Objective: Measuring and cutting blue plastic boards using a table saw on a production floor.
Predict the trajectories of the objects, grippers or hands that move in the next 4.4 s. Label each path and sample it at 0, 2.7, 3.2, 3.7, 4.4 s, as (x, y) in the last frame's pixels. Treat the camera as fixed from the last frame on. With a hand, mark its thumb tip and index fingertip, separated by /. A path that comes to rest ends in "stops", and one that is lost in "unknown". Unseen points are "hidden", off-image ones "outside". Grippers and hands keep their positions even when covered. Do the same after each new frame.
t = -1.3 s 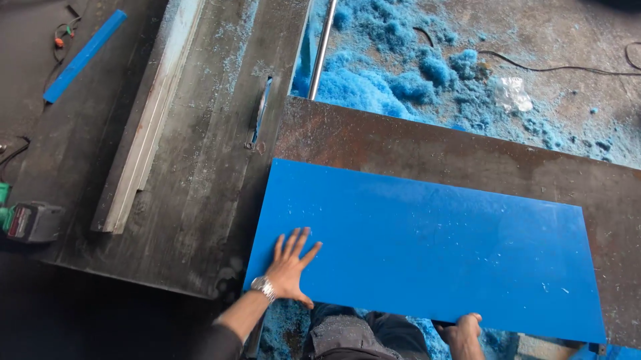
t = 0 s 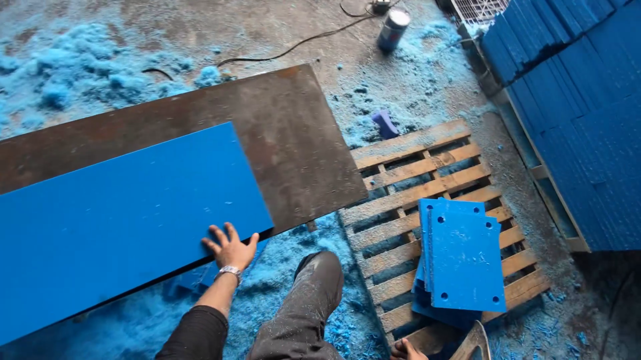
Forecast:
large blue plastic board: (100, 228) outside stops
rusty metal sliding table: (190, 170) (76, 242) stops

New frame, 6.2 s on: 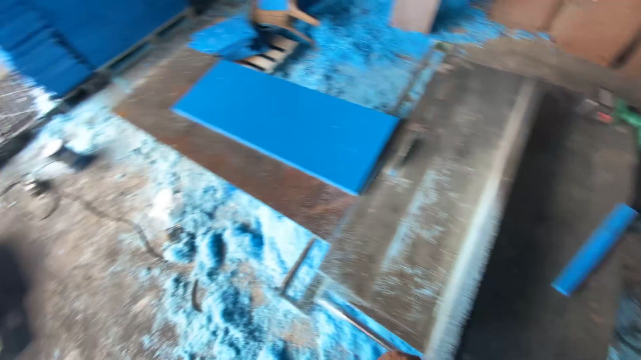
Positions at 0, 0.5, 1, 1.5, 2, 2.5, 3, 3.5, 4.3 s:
long measuring rule: hidden (215, 208) (242, 157) (262, 128) (269, 117) (256, 99) (260, 96) (443, 205) (508, 164)

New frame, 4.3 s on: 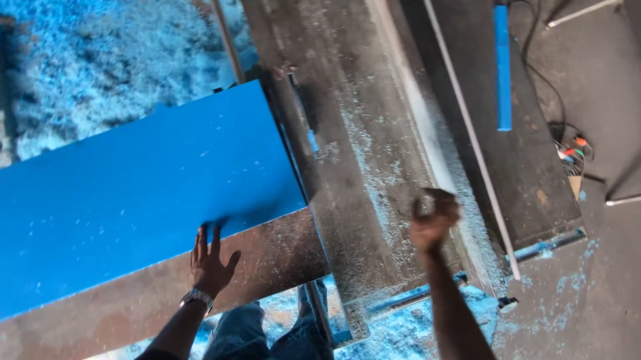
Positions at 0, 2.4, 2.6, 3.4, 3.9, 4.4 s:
large blue plastic board: (130, 200) (217, 216) (219, 212) (232, 279) stops
left hand: (239, 253)/(216, 226) (257, 231)/(241, 208) (256, 231)/(241, 208) (334, 249)/(333, 235) (425, 245)/(419, 220) (476, 347)/(468, 326)
right hand: (416, 199)/(424, 190) (336, 154)/(362, 140) (411, 305)/(428, 310) (398, 337)/(399, 332) outside outside

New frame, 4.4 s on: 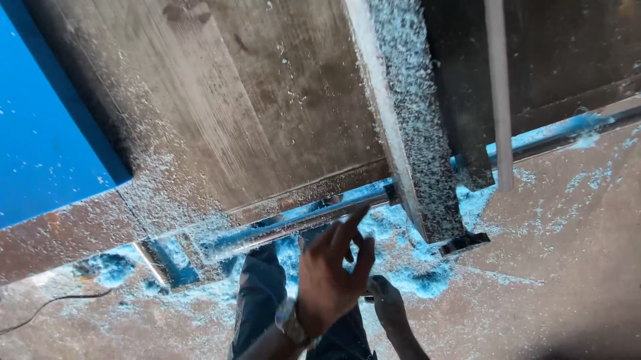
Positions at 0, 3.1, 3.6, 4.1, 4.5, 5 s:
metal saw fence: (406, 110) hidden hidden (403, 86) (392, 85) outside
left hand: (386, 255)/(382, 220) (328, 224)/(322, 208) (330, 223)/(317, 207) (342, 256)/(342, 235) (468, 286)/(464, 279) outside

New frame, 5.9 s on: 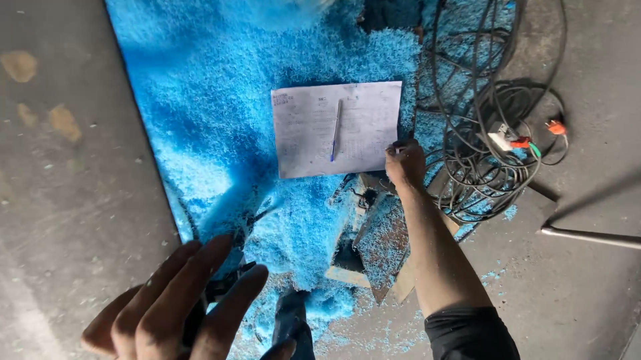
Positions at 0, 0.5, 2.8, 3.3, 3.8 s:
left hand: (275, 314)/(243, 263) (217, 309)/(236, 276) unknown
right hand: (387, 147)/(395, 147) (360, 148)/(373, 123) outside/(84, 355) outside outside

